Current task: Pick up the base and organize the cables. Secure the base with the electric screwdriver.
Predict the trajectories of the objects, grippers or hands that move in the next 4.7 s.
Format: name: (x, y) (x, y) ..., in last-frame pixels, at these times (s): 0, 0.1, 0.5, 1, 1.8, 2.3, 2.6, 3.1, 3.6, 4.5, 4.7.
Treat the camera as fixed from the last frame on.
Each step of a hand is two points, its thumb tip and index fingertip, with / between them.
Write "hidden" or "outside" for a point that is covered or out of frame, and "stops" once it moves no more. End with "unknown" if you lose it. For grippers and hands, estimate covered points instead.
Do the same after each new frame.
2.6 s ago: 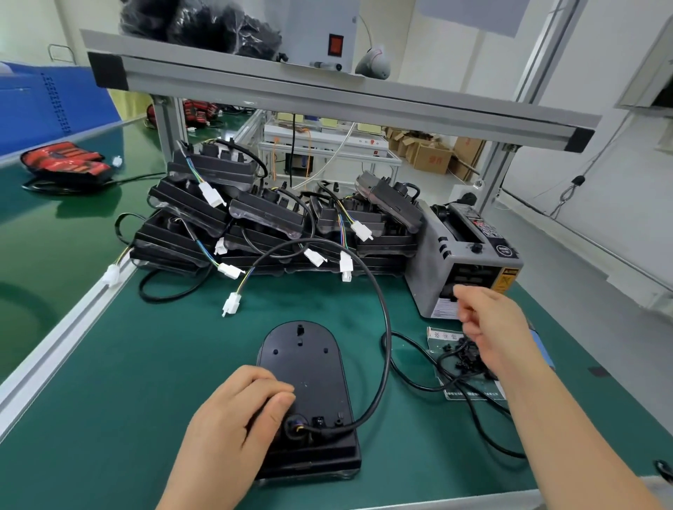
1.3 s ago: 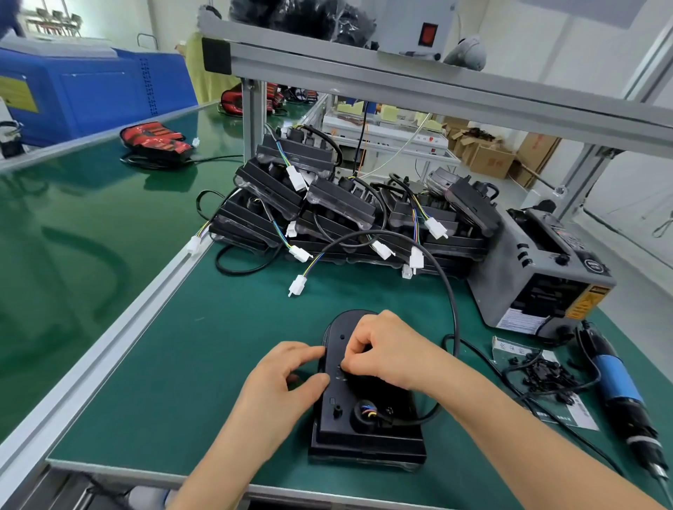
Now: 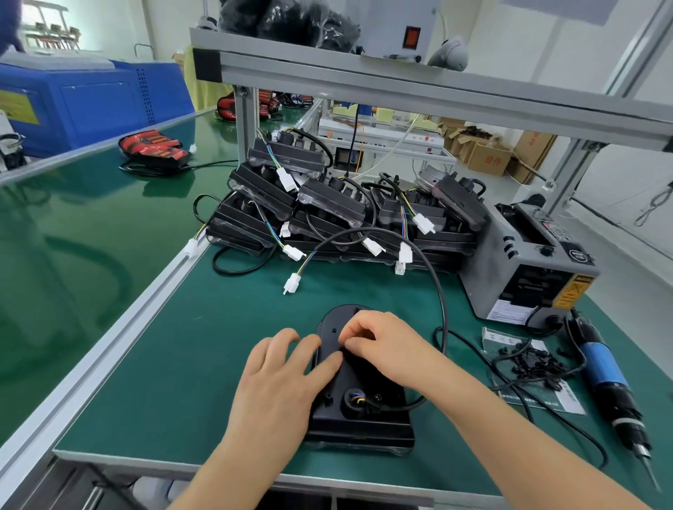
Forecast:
black plastic base with cable: (357, 381) (357, 381) (357, 381) (357, 381) (279, 320) (49, 290) outside outside outside stops
black plastic base with cable: (286, 158) (286, 158) (286, 158) (286, 158) (286, 158) (286, 158) (286, 158) (286, 158) (286, 158) (291, 152) (292, 144)
left hand: (287, 394)/(330, 359) (285, 400)/(329, 365) (312, 259)/(303, 241) (310, 299)/(301, 303) (246, 344)/(259, 341) (49, 324)/(34, 334) outside outside (152, 228)/(142, 215) (264, 137)/(259, 143) (259, 143)/(254, 147)
right hand: (344, 339)/(338, 343) (363, 327)/(360, 328) (427, 359)/(444, 361) (433, 367)/(447, 363) (319, 316)/(310, 287) (99, 259)/(106, 234) (59, 289)/(65, 252) (66, 322)/(60, 281) (214, 261)/(203, 244) (307, 173)/(312, 137) (308, 176)/(307, 142)

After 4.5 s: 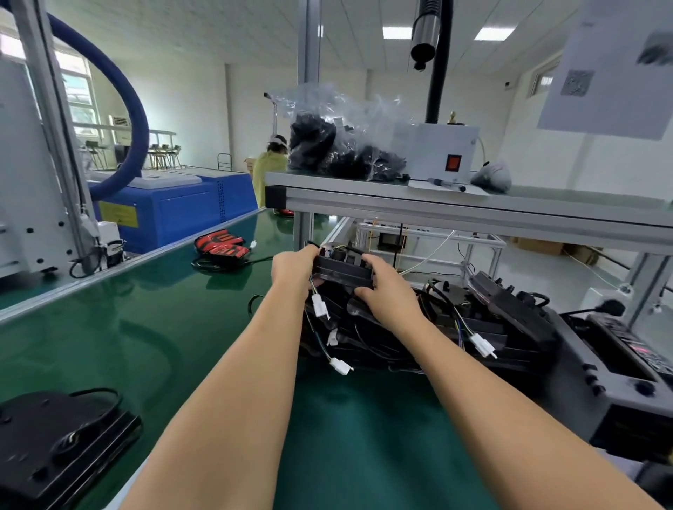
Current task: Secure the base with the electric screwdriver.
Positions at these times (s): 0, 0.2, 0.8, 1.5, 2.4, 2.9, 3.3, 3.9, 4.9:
black plastic base with cable: (342, 268) (344, 264) (398, 408) outside outside outside outside outside outside
left hand: (318, 254)/(313, 259) (313, 262)/(308, 265) (330, 422)/(339, 406) (366, 495)/(364, 508) outside outside outside outside outside
right hand: (356, 287)/(362, 253) (358, 292)/(357, 260) (465, 409)/(475, 386) (483, 506)/(479, 475) outside outside outside outside outside

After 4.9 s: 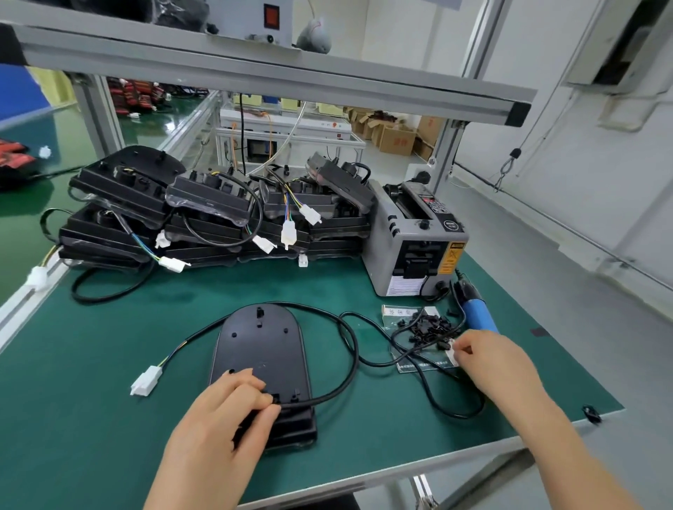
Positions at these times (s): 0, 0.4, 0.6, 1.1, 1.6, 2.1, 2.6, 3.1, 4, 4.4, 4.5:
small black cable clamp: hidden hidden hidden hidden (389, 357) (289, 404) (279, 405) (277, 408) (278, 395) hidden hidden
left hand: (273, 422)/(273, 427) (272, 420)/(272, 424) (274, 419)/(272, 426) (272, 420)/(272, 424) (274, 413)/(272, 420) (278, 411)/(269, 417) (272, 416)/(272, 417) (269, 420)/(264, 417) (265, 407)/(265, 404) (262, 419)/(272, 411) (257, 418)/(265, 411)
right hand: (462, 347)/(456, 357) (440, 335)/(443, 342) (445, 336)/(445, 345) (461, 340)/(457, 345) (384, 370)/(382, 357) (301, 418)/(296, 417) (287, 413)/(285, 412) (284, 413)/(286, 416) (282, 395)/(285, 389) (269, 399)/(278, 406) (267, 402)/(277, 408)

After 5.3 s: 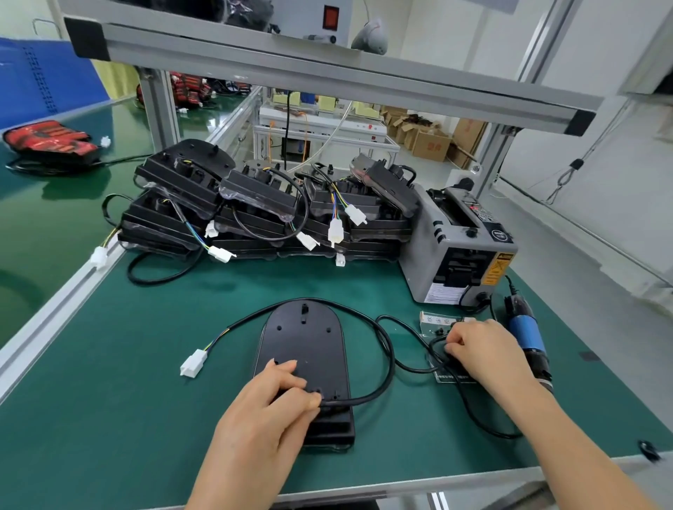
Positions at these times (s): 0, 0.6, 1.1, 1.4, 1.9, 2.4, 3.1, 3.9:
left hand: (308, 408)/(311, 407) (305, 403)/(311, 405) (297, 412)/(309, 404) (303, 419)/(314, 405) (306, 404)/(317, 398) (297, 410)/(307, 406) (301, 396)/(304, 408) (306, 403)/(305, 397)
right hand: (445, 337)/(447, 342) (324, 384)/(325, 391) (315, 386)/(321, 387) (313, 392)/(318, 383) (311, 392)/(309, 388) (313, 384)/(316, 388) (312, 374)/(329, 378) (310, 384)/(324, 389)

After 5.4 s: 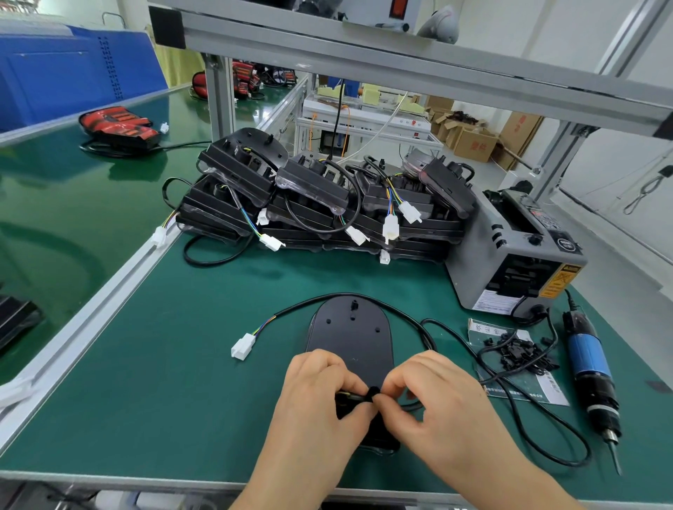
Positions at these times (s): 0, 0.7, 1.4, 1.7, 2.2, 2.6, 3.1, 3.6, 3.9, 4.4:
left hand: (377, 403)/(374, 405) (375, 407)/(372, 409) (371, 407)/(371, 409) (369, 407)/(370, 407) (358, 400)/(359, 384) (356, 400)/(353, 396) (353, 400)/(350, 400) (355, 403)/(351, 405) (354, 402)/(349, 406) (353, 406)/(360, 401)
right hand: (379, 399)/(392, 401) (378, 401)/(392, 403) (380, 391)/(390, 402) (375, 391)/(388, 401) (365, 388)/(371, 401) (357, 387)/(370, 390) (353, 386)/(366, 391) (358, 389)/(368, 391) (353, 388)/(366, 393) (350, 391)/(365, 385)

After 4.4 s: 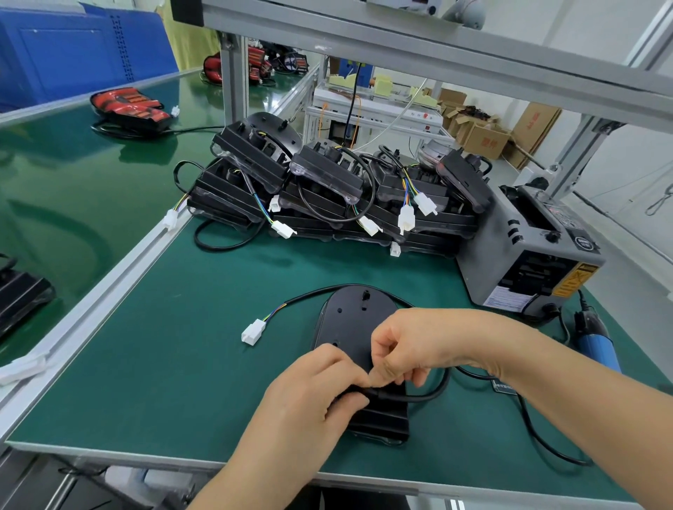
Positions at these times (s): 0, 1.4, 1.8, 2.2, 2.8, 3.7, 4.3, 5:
blue and black electric screwdriver: (597, 349) (597, 349) (597, 349) (656, 391) outside (554, 272) (495, 266) (469, 257)
left hand: (365, 395)/(372, 390) (371, 396)/(374, 400) (372, 400)/(372, 403) (365, 405)/(371, 405) (367, 404)/(371, 405) (367, 399)/(372, 402) stops
right hand: (361, 381)/(376, 375) (456, 320)/(470, 342) (572, 338)/(614, 351) (577, 356)/(583, 347) (660, 322)/(644, 336) (497, 237)/(508, 234) (458, 237)/(465, 234) (430, 242)/(436, 235)

